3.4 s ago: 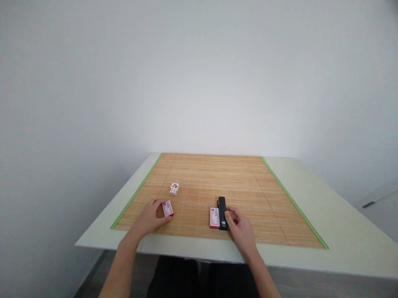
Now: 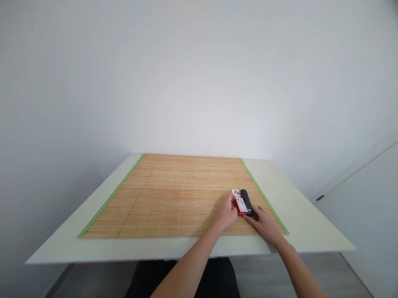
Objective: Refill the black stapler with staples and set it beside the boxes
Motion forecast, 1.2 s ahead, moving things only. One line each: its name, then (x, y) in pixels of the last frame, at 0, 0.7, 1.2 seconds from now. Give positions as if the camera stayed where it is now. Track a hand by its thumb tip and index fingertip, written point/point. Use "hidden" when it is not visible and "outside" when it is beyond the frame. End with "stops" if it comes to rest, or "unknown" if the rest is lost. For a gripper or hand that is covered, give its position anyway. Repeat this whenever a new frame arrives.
left hand: (237, 208)/(239, 192) (236, 208)/(236, 196) (202, 209)/(201, 197)

